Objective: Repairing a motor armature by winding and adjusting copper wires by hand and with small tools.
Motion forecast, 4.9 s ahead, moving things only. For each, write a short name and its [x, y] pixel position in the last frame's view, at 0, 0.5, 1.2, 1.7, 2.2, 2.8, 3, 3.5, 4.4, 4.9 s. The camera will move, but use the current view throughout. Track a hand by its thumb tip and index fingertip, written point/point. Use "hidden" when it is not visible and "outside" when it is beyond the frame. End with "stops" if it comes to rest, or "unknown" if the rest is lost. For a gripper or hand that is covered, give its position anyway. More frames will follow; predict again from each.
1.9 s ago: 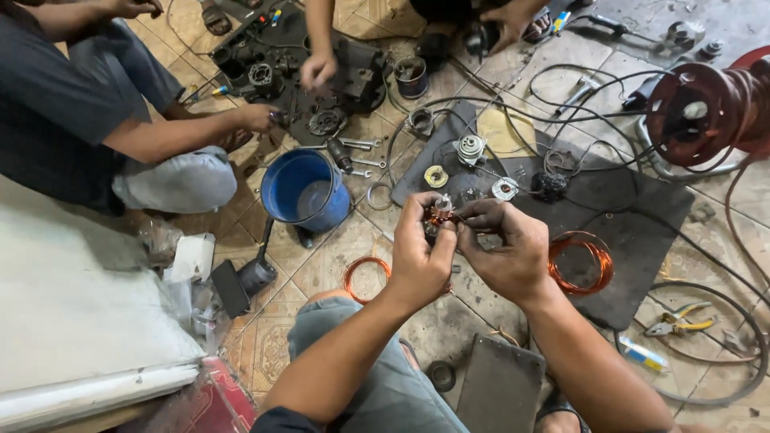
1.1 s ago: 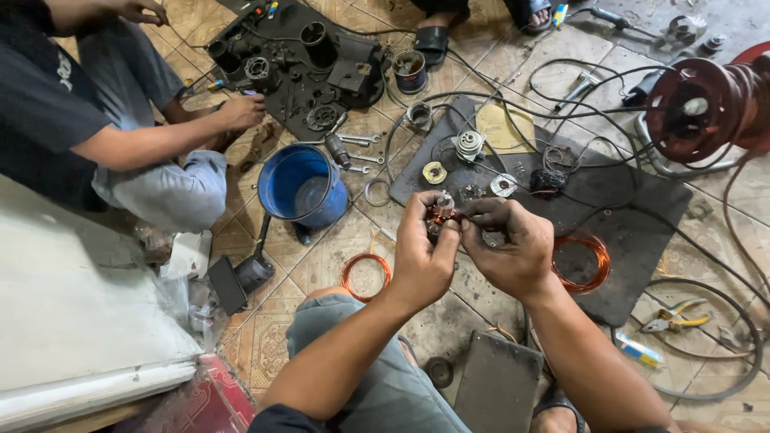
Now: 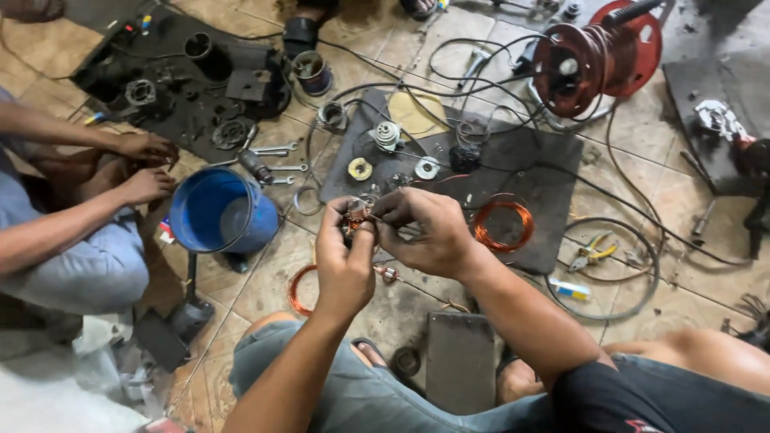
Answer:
small copper-wound motor armature: [357, 216] [417, 176] [502, 179] [459, 173] [417, 181] [418, 181] [417, 184] [410, 183] [411, 194] [412, 196]
thin metal pick tool: [378, 219] [440, 206] [531, 188] [487, 173] [438, 174] [435, 173] [433, 178] [428, 179] [427, 185] [428, 185]
left hand: [366, 227]/[367, 206] [425, 182]/[425, 163] [513, 194]/[517, 167] [466, 185]/[469, 164] [426, 190]/[428, 172] [423, 190]/[428, 175] [423, 191]/[426, 178] [416, 192]/[419, 177] [417, 203]/[420, 188] [419, 203]/[424, 189]
right hand: [378, 218]/[389, 223] [450, 178]/[457, 177] [538, 195]/[557, 194] [492, 175]/[508, 180] [436, 178]/[452, 180] [435, 182]/[447, 176] [433, 182]/[442, 179] [427, 181]/[443, 185] [427, 188]/[438, 187] [430, 191]/[442, 191]

